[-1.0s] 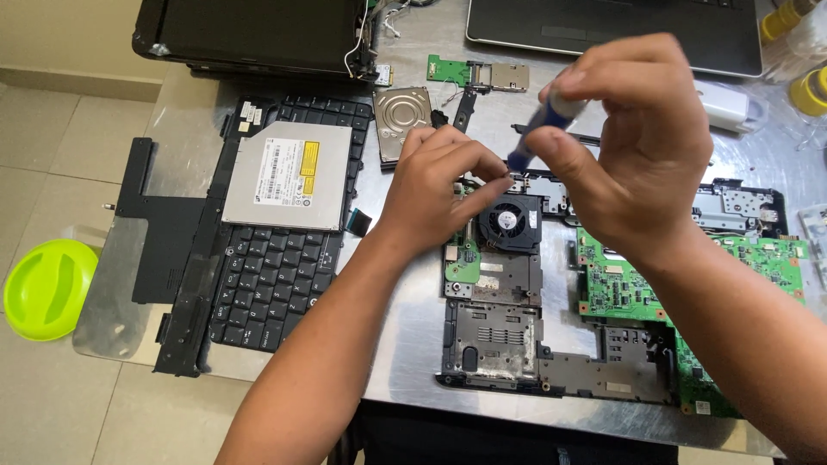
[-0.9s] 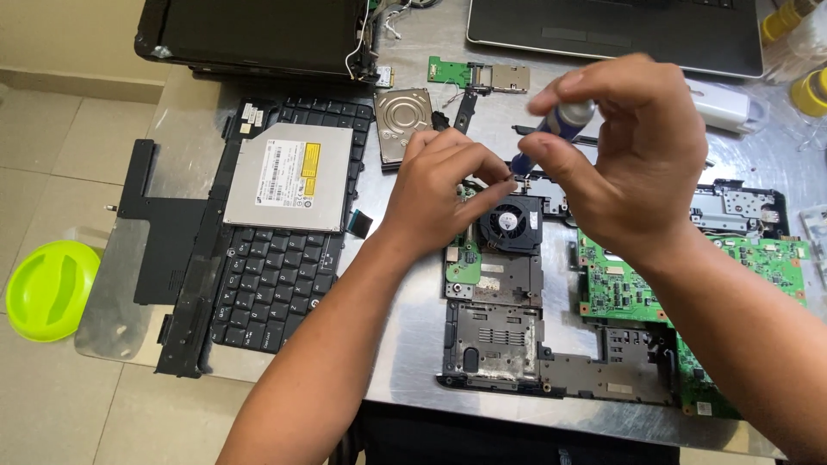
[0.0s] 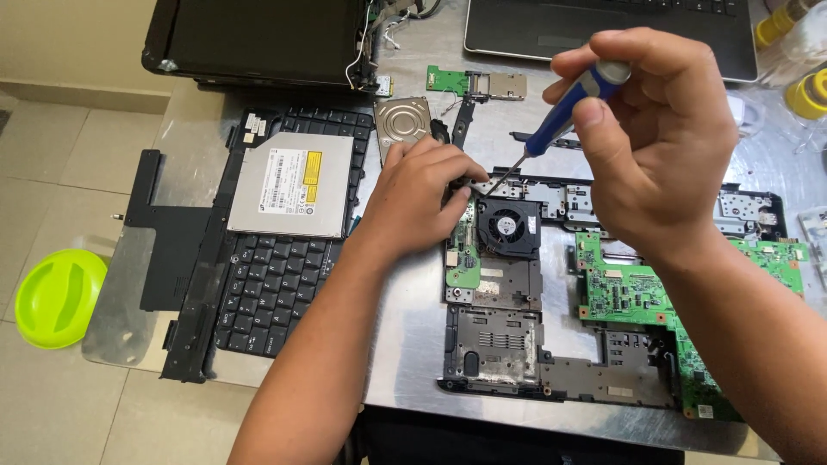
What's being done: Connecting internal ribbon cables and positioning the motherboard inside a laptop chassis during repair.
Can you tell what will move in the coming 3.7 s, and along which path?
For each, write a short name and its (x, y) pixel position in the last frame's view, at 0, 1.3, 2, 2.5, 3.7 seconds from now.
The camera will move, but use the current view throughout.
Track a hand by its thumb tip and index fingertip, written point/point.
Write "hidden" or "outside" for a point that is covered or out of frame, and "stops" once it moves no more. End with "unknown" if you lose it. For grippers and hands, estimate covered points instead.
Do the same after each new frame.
blue-handled screwdriver: (552, 127) (543, 131) (623, 138) outside outside
left hand: (468, 192)/(483, 183) (476, 206)/(474, 202) (492, 217)/(474, 201) (498, 189)/(484, 201) outside
right hand: (583, 99)/(608, 50) (563, 112)/(580, 68) (664, 111)/(740, 61) outside outside

